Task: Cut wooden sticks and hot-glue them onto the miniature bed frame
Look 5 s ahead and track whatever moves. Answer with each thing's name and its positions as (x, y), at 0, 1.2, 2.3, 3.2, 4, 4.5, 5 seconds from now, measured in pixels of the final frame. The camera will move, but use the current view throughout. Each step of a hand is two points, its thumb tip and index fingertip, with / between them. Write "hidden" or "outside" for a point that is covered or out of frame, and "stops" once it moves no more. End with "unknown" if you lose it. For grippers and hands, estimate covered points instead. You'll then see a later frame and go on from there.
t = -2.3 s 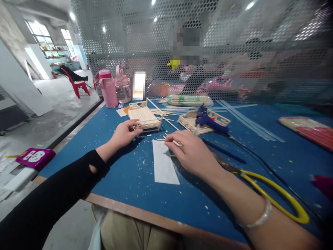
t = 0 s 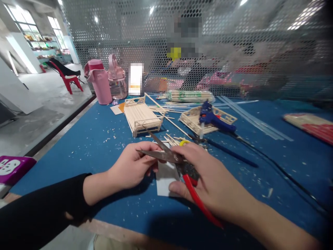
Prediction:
scissors with red and yellow handles: (180, 163) (180, 167) (193, 164) (211, 152) (209, 157) (205, 163) (203, 160)
short wooden stick piece: (159, 153) (163, 155) (166, 155) (174, 157) (176, 163) (175, 167) (165, 158)
left hand: (164, 154)/(161, 161) (162, 156)/(171, 162) (165, 153)/(167, 164) (177, 155)/(176, 161) (177, 165)/(172, 165) (186, 162)/(175, 178) (177, 146)/(173, 157)
right hand: (168, 181)/(169, 153) (168, 205)/(165, 156) (174, 172)/(174, 162) (182, 155)/(185, 144) (181, 158)/(184, 147) (179, 164)/(178, 152) (179, 164)/(181, 143)

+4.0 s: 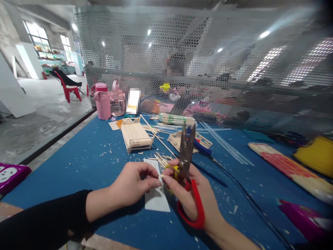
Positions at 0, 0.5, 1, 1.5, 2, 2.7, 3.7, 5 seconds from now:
scissors with red and yellow handles: (184, 174) (181, 179) (180, 177) (168, 178) (167, 179) (169, 181) stops
short wooden stick piece: (161, 178) (160, 181) (152, 173) (155, 169) (154, 169) (155, 169) (154, 170) (152, 170)
left hand: (162, 180)/(159, 180) (168, 178)/(160, 192) (161, 164)/(159, 173) (161, 167)/(158, 170) (158, 169)/(161, 171) (156, 166)/(158, 173) (155, 171)/(162, 180) (159, 170)/(156, 179)
right hand: (164, 174)/(168, 165) (163, 179)/(163, 169) (163, 179)/(166, 162) (153, 191)/(157, 167) (154, 195)/(157, 168) (159, 192)/(154, 177) (156, 208)/(156, 171) (155, 212)/(158, 179)

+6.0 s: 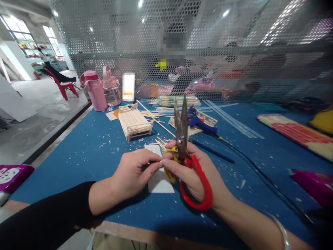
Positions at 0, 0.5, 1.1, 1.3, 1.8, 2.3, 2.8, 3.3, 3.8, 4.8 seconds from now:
scissors with red and yellow handles: (183, 151) (184, 154) (185, 155) (173, 161) (170, 162) (170, 164) (172, 164) (170, 163) (169, 164) (240, 187)
short wooden stick piece: (161, 161) (162, 163) (153, 163) (152, 162) (152, 165) stops
left hand: (161, 163)/(164, 163) (168, 158)/(164, 170) (162, 151)/(159, 159) (160, 150)/(158, 157) (160, 152)/(158, 159) (159, 154)/(158, 163) (158, 150)/(157, 160) (157, 151)/(156, 162) (158, 153)/(157, 162) (162, 154)/(157, 162)
right hand: (163, 159)/(167, 148) (165, 160)/(167, 150) (167, 160)/(169, 146) (160, 172)/(160, 151) (157, 175)/(159, 151) (158, 177)/(163, 156) (159, 183)/(161, 153) (158, 184)/(161, 152) (158, 177)/(161, 155) (245, 193)/(238, 186)

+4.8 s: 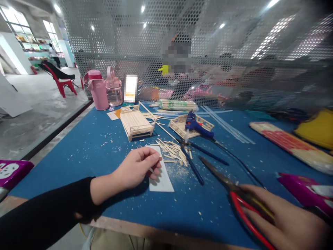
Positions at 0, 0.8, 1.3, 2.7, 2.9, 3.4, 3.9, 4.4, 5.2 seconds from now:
miniature wooden bed frame: (136, 123) (136, 123) (136, 123) (158, 137) (157, 138) (156, 138) (151, 129) (152, 138) (152, 137)
scissors with red and yellow handles: (233, 188) (221, 174) stops
short wooden stick piece: (154, 167) (154, 149) (158, 145) (157, 140) (157, 140) (159, 139) (148, 122) (150, 138) (151, 138)
left hand: (165, 154)/(160, 162) (153, 149)/(156, 157) (134, 137)/(133, 124) (156, 142)/(155, 143) (156, 143)/(156, 143) (160, 140)/(155, 149) (150, 122)/(153, 127) (151, 140)/(156, 142) (152, 137)/(151, 145)
right hand: (238, 194)/(232, 187) (158, 149)/(156, 154) (160, 145)/(159, 151) (163, 137)/(161, 139) (163, 138)/(162, 139) (163, 138)/(161, 139) (152, 121)/(150, 124) (156, 140)/(154, 144) (158, 138)/(152, 141)

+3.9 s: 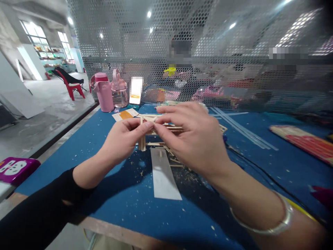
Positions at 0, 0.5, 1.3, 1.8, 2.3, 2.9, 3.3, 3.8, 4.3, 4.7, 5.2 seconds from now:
miniature wooden bed frame: (156, 130) (157, 139) (157, 139) (156, 139) (157, 140) (157, 139) (157, 139) (157, 139) (159, 139) (159, 139) (154, 125)
short wooden stick piece: (153, 122) (155, 139) (156, 139) (155, 139) (157, 139) (157, 140) (157, 139) (157, 138) (157, 137) (157, 137) (184, 136)
left hand: (155, 122)/(158, 128) (156, 141)/(161, 144) (157, 139)/(156, 147) (157, 140)/(153, 128) (158, 139)/(154, 131) (158, 141)/(153, 132) (157, 139)/(153, 131) (157, 139)/(152, 131) (152, 141)/(152, 124) (156, 141)/(151, 123) (149, 136)/(137, 110)
right hand: (157, 121)/(155, 125) (162, 141)/(159, 146) (163, 139)/(157, 142) (163, 139)/(157, 144) (164, 140)/(159, 142) (164, 139)/(161, 145) (165, 140)/(162, 143) (162, 139)/(158, 138) (164, 137)/(162, 139) (162, 137)/(160, 138) (183, 137)/(182, 139)

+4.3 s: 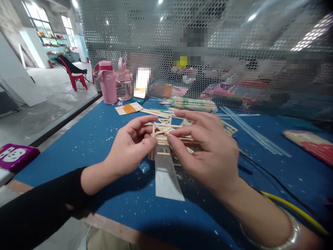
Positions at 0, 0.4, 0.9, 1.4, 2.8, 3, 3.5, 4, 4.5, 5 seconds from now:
miniature wooden bed frame: (165, 135) (165, 136) (160, 120) (148, 123) stops
short wooden stick piece: (164, 133) (164, 134) (195, 135) hidden hidden hidden hidden hidden (168, 156) (171, 164)
left hand: (158, 138)/(159, 119) (163, 138)/(159, 118) (155, 132)/(143, 103) (159, 162)/(167, 138) (162, 182)/(165, 133) (163, 181)/(165, 134) (163, 181)/(165, 134) (163, 181)/(164, 135) (169, 177)/(167, 151) (173, 163)/(172, 167)
right hand: (172, 134)/(170, 136) (170, 134)/(168, 135) (194, 136)/(194, 138) (168, 164)/(172, 171) (165, 165)/(171, 170) (165, 165)/(170, 170) (160, 166)/(164, 169) (159, 165)/(164, 170) (171, 155)/(170, 160) (174, 160)/(170, 166)

